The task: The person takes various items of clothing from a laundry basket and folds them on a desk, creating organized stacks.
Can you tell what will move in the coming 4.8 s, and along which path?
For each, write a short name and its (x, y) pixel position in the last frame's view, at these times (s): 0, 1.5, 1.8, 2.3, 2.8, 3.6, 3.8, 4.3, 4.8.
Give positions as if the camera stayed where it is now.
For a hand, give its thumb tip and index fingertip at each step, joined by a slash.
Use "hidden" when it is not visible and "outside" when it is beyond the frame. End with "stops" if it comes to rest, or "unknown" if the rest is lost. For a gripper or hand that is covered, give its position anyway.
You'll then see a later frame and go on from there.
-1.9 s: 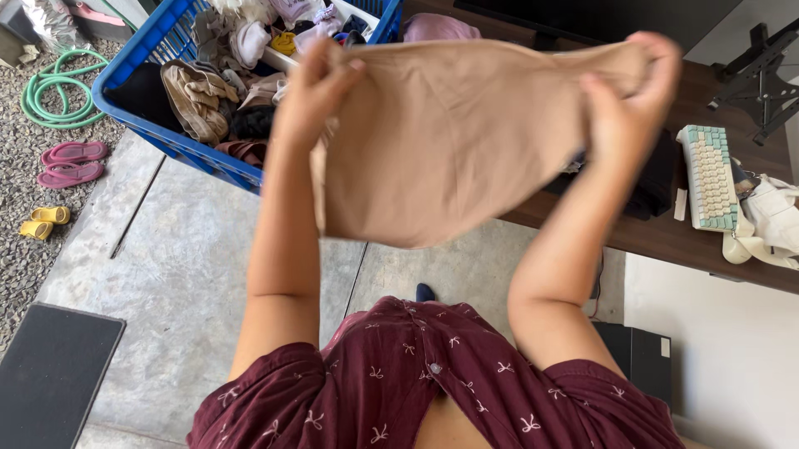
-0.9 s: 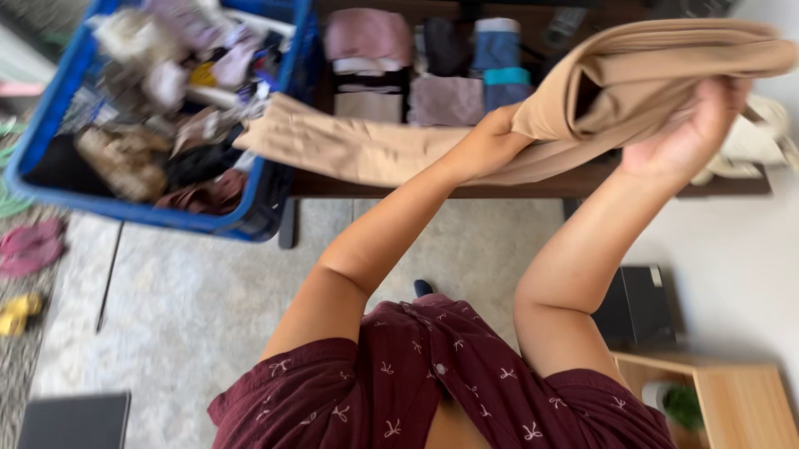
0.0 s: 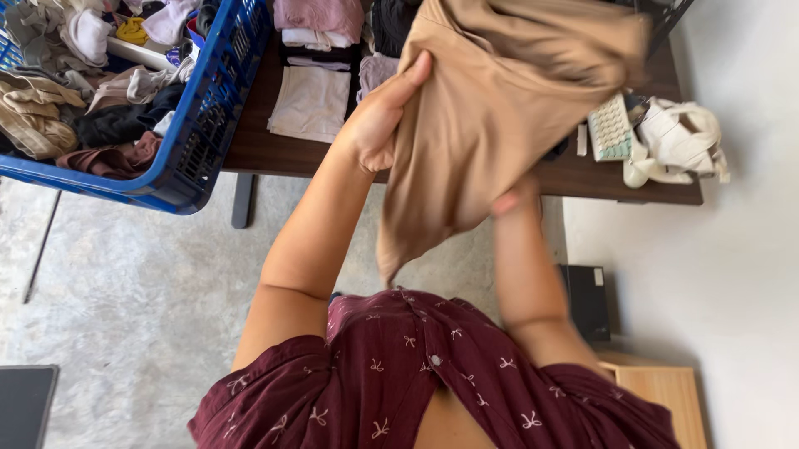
tan leggings: (499, 106) outside (238, 63) (270, 86) (284, 103) (421, 35) (516, 15) (532, 65) (535, 69)
left hand: (419, 56)/(455, 61) outside (243, 115)/(250, 111) (268, 97)/(243, 84) (279, 128)/(265, 125) (404, 47)/(405, 36) (486, 35)/(485, 23) (494, 104)/(485, 83) (473, 70)/(471, 44)

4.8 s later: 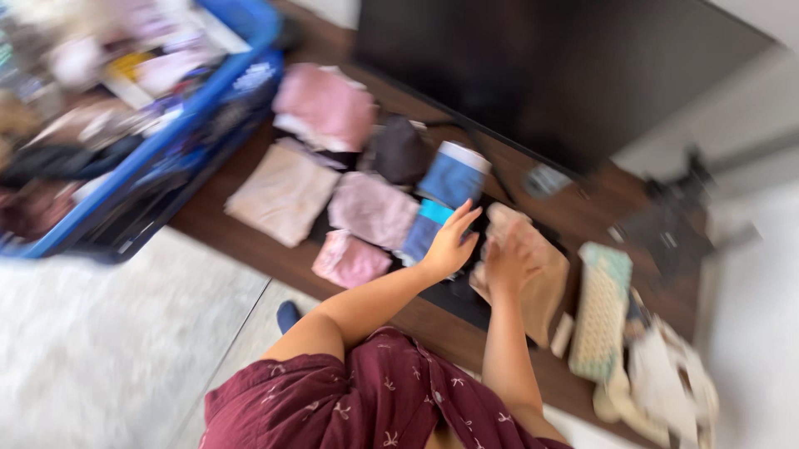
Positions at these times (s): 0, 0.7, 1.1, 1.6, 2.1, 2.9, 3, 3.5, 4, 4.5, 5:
white ribbed garment: (77, 60) (77, 60) (77, 60) (66, 92) (110, 118) (210, 167) (244, 169) (267, 168) (296, 210) (292, 207) (253, 215)
left hand: (470, 239)/(476, 213) (39, 199)/(18, 181) (56, 199)/(54, 188) (21, 174)/(31, 171) outside (80, 94)/(83, 67) (119, 97)/(124, 77) (192, 160)/(200, 154) (253, 182)/(258, 180) (263, 193)/(262, 185) (190, 165)/(179, 138)
right hand: (485, 240)/(511, 222) (18, 186)/(5, 162) outside outside (21, 124)/(23, 72) (199, 158)/(209, 137) (235, 151)/(256, 146) (280, 207)/(298, 210) (325, 202)/(337, 201) (305, 215)/(330, 191) (227, 171)/(232, 163)

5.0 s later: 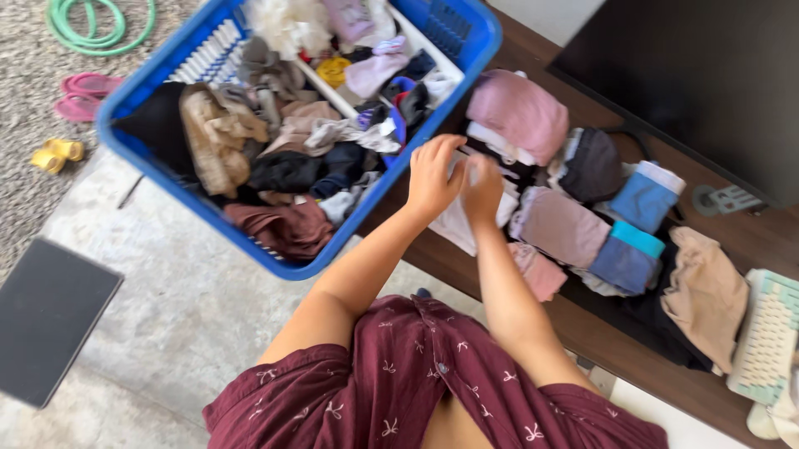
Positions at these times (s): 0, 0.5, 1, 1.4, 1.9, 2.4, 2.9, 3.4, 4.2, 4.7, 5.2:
dark briefs with red waistband: (404, 106) (416, 104) (401, 114) (386, 146) (469, 156) (510, 196) (562, 171) (507, 220) (472, 226) (571, 211) (628, 249)
off-white underwear: (350, 133) (350, 133) (364, 138) (378, 142) (400, 148) (460, 108) (457, 135) stops
left hand: (459, 168)/(461, 141) (350, 126)/(346, 121) (369, 86)/(383, 74) (322, 113)/(330, 103) (385, 218)/(371, 209) (437, 208)/(418, 189) (479, 171)/(474, 159) (442, 202)/(427, 198) (462, 245)/(460, 250) (602, 223)/(598, 188) (657, 252)/(647, 221)
right hand: (461, 168)/(467, 160) (383, 106)/(389, 103) (368, 90)/(377, 74) (416, 188)/(420, 188) (577, 173)/(582, 160) (608, 246)/(629, 213) (693, 237)/(714, 223) (609, 290)/(615, 284) (473, 229)/(482, 221) (614, 253)/(669, 211) (686, 275)/(692, 254)

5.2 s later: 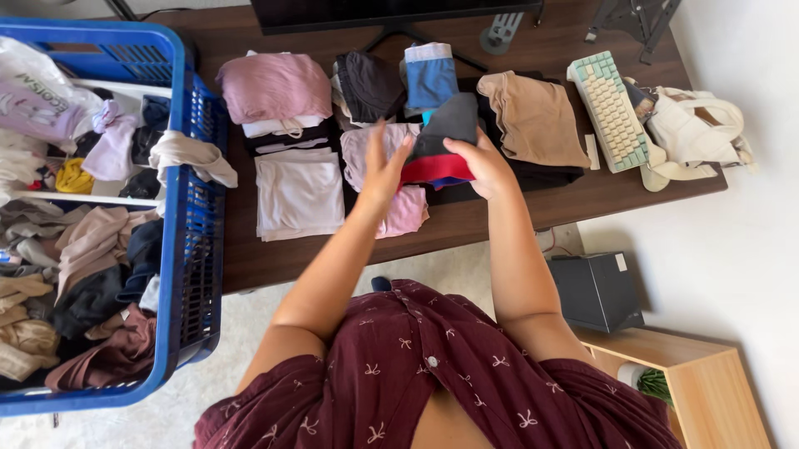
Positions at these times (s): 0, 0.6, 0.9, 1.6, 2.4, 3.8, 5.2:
dark briefs with red waistband: (441, 143) (456, 155) (461, 132) (477, 145) stops
off-white underwear: (191, 156) (191, 156) (191, 156) (191, 156) (72, 155) outside (89, 243)
left hand: (413, 138)/(396, 118) (443, 151)/(456, 149) (453, 129)/(454, 130) (341, 106)/(324, 95) (100, 183)/(60, 156) outside (14, 262)/outside
right hand: (448, 140)/(447, 120) (466, 161)/(462, 135) (478, 120)/(486, 109) (409, 128)/(419, 104) (44, 140)/(30, 118) outside (105, 216)/(84, 190)

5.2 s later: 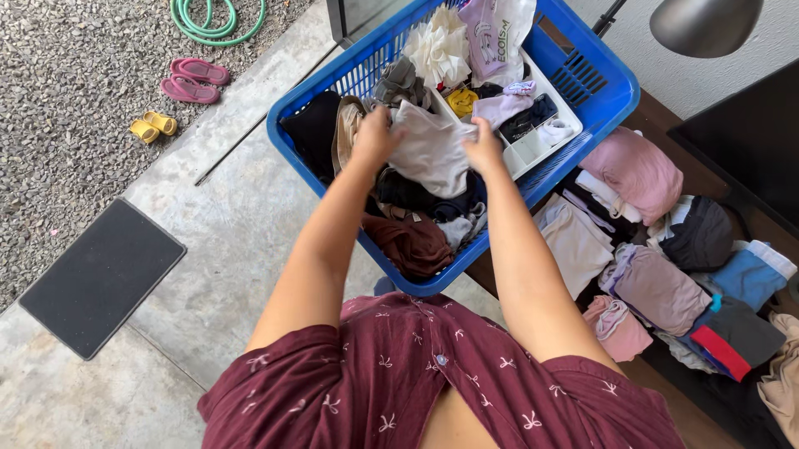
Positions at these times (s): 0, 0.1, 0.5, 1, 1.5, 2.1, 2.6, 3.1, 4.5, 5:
off-white underwear: (429, 147) (427, 147) (440, 118) (625, 232) (658, 313) (643, 333) (610, 328) stops
beige underwear: (350, 131) (350, 131) (350, 131) (350, 131) (350, 131) (350, 131) (350, 131) (347, 135) (408, 100) (386, 146)
left hand: (407, 130)/(393, 114) (415, 138)/(394, 123) (441, 110)/(433, 98) (624, 239)/(647, 214) (658, 311)/(650, 301) (610, 349)/(634, 332) (504, 192)/(504, 180) (337, 144)/(325, 123) (389, 84)/(402, 30) (384, 119)/(392, 84)
right hand: (461, 142)/(471, 116) (450, 148)/(460, 117) (463, 132)/(455, 123) (660, 238)/(636, 220) (679, 344)/(678, 335) (634, 346)/(653, 329) (541, 234)/(554, 224) (371, 140)/(363, 112) (433, 84)/(439, 60) (385, 144)/(405, 107)

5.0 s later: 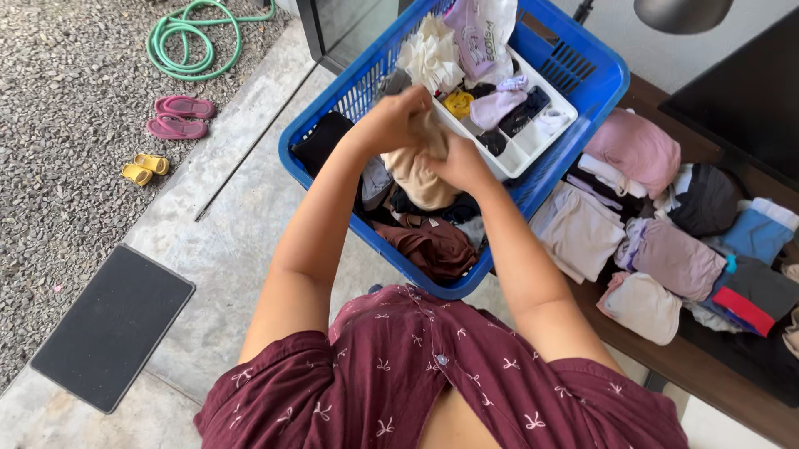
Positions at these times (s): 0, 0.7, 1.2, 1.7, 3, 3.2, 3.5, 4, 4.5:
beige underwear: (421, 162) (567, 195) (784, 276) (796, 313) (769, 293) (767, 283) (744, 296) stops
gray underwear: (376, 178) (376, 178) (376, 178) (376, 178) (376, 178) (376, 178) (376, 178) (371, 155) (383, 145)
left hand: (420, 137)/(425, 103) (583, 178)/(586, 170) (761, 297)/(729, 282) outside (773, 293)/(778, 269) (794, 285)/outside (688, 209)/(706, 168) (363, 159)/(359, 150) (392, 155)/(375, 117)
right hand: (421, 161)/(434, 124) (612, 201)/(620, 170) outside outside (773, 297)/outside (792, 290)/outside (730, 227)/(762, 212) (399, 198)/(387, 171) (399, 116)/(393, 100)

